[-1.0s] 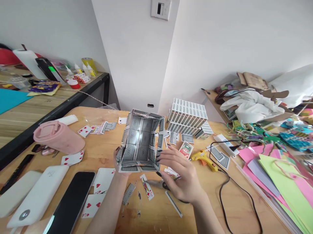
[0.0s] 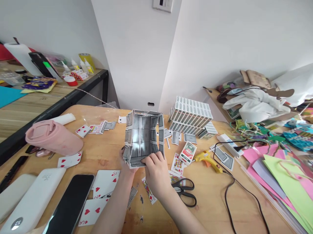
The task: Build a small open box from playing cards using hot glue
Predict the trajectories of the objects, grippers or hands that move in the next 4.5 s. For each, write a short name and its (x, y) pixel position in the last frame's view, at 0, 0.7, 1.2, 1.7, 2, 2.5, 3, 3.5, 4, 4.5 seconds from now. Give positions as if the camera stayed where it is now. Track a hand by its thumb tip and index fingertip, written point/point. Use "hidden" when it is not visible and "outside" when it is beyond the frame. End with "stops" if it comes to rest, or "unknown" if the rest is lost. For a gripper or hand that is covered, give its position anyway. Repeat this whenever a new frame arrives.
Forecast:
open box made of playing cards: (144, 139) (148, 143) (150, 144) (150, 144) (150, 145) (151, 150) (151, 153) (152, 152) (153, 154) (154, 152)
yellow hot glue gun: (207, 159) (207, 159) (207, 159) (207, 159) (207, 159) (207, 159) (207, 159) (207, 159) (206, 157) (215, 154)
left hand: (125, 142)/(137, 146) (140, 147)/(139, 148) (142, 145)/(144, 145) (138, 145)/(141, 144) (136, 146)/(138, 145) (143, 128)/(146, 130) (127, 150)/(130, 150) (140, 142)/(142, 130) (142, 141)/(143, 142) (144, 141)/(146, 144)
right hand: (148, 161)/(144, 164) (152, 162)/(149, 166) (158, 138)/(162, 131) (161, 139)/(160, 139) (161, 137)/(161, 139) (159, 137)/(159, 140) (158, 137)/(156, 138) (210, 150)/(210, 149) (205, 161)/(208, 159) (207, 158)/(210, 160)

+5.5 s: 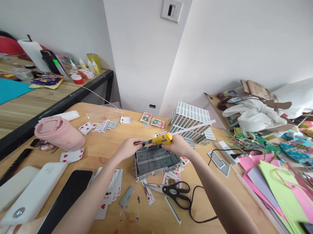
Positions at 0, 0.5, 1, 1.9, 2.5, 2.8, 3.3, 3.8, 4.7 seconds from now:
yellow hot glue gun: (162, 139) (165, 141) (165, 140) (168, 140) (179, 152) (181, 156) (166, 160) (165, 156) (173, 159)
left hand: (143, 145)/(146, 143) (147, 138)/(154, 138) (145, 139)/(153, 138) (147, 144)/(152, 140) (144, 148)/(149, 144) (146, 152)/(151, 145) (141, 156)/(148, 140) stops
right hand: (164, 147)/(165, 148) (164, 147)/(165, 146) (165, 146)/(165, 145) (169, 146)/(166, 144) (174, 157)/(171, 154) (174, 161)/(170, 153) (160, 166)/(157, 165) (158, 160)/(155, 155) (165, 169)/(162, 166)

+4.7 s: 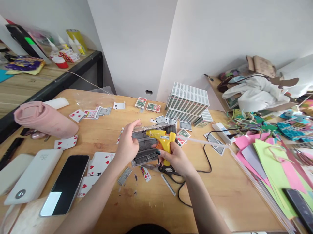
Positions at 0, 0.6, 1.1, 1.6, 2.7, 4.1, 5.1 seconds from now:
open box made of playing cards: (150, 144) (151, 147) (151, 141) (154, 141) (154, 142) (155, 141) (156, 139)
yellow hot glue gun: (163, 139) (162, 141) (159, 134) (156, 142) (158, 137) (182, 136) (210, 134)
left hand: (133, 140)/(140, 121) (134, 145)/(138, 128) (135, 141)/(135, 123) (136, 141)/(136, 122) (136, 142)/(136, 123) (136, 142)/(137, 124) (136, 138)/(136, 121)
right hand: (157, 150)/(155, 147) (156, 146)/(159, 156) (154, 140)/(155, 149) (151, 147)/(153, 150) (151, 140)/(150, 146) (178, 140)/(178, 145) (208, 140)/(210, 137)

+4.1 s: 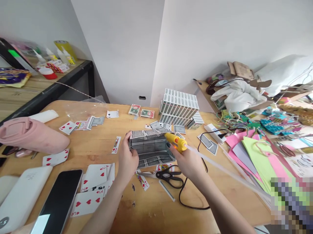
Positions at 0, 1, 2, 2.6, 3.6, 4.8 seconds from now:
yellow hot glue gun: (176, 142) (202, 137) (191, 152) (190, 142) stops
left hand: (132, 151)/(131, 133) (132, 147)/(131, 129) (132, 137)/(140, 133) (135, 136)/(140, 134) (136, 134)/(137, 135) (143, 133)/(143, 134)
right hand: (173, 145)/(173, 150) (200, 142)/(202, 139) (193, 148)/(192, 144) (162, 132)/(158, 131) (159, 135)/(157, 135) (150, 134)/(150, 135)

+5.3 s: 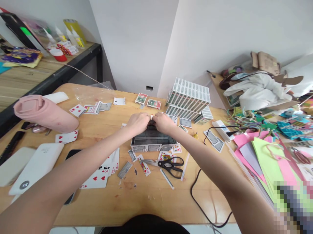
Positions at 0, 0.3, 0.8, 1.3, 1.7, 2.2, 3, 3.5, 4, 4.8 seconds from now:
left hand: (147, 122)/(147, 122) (149, 123)/(147, 123) (149, 123)/(148, 122) (142, 122)/(143, 123) (142, 122)/(142, 122) (147, 123)/(144, 122) (143, 122)/(143, 123) (138, 123)/(140, 123) (136, 123)/(139, 125) (138, 138)/(130, 131)
right hand: (157, 123)/(155, 123) (161, 124)/(160, 124) (164, 123)/(162, 123) (166, 123)/(162, 123) (159, 126)/(155, 123) (156, 126)/(155, 124) (157, 125)/(157, 123) (165, 124)/(163, 124) (170, 123)/(165, 124) (172, 105)/(171, 101)

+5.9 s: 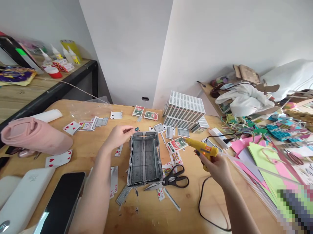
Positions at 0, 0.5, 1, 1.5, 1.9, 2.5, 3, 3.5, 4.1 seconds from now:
open box made of playing cards: (145, 158) (144, 159) (144, 159) (145, 159) (144, 158) (151, 162) (152, 162) (155, 161) (155, 161)
yellow hot glue gun: (203, 150) (155, 136) (146, 136) (151, 132) (155, 138) (164, 155) (165, 156) (171, 160) (180, 158)
left hand: (136, 130)/(138, 131) (132, 132)/(134, 135) (133, 131)/(136, 134) (134, 137)/(138, 135) (132, 138)/(133, 136) (138, 152)/(137, 136) (138, 153)/(138, 138) (142, 153)/(142, 138) (142, 153)/(143, 136)
right hand: (198, 154)/(199, 157) (156, 142)/(159, 144) (148, 141)/(150, 139) (153, 137)/(156, 140) (157, 142)/(156, 139) (159, 158)/(164, 167) (159, 160)/(161, 165) (164, 162)/(170, 169) (180, 160)/(187, 166)

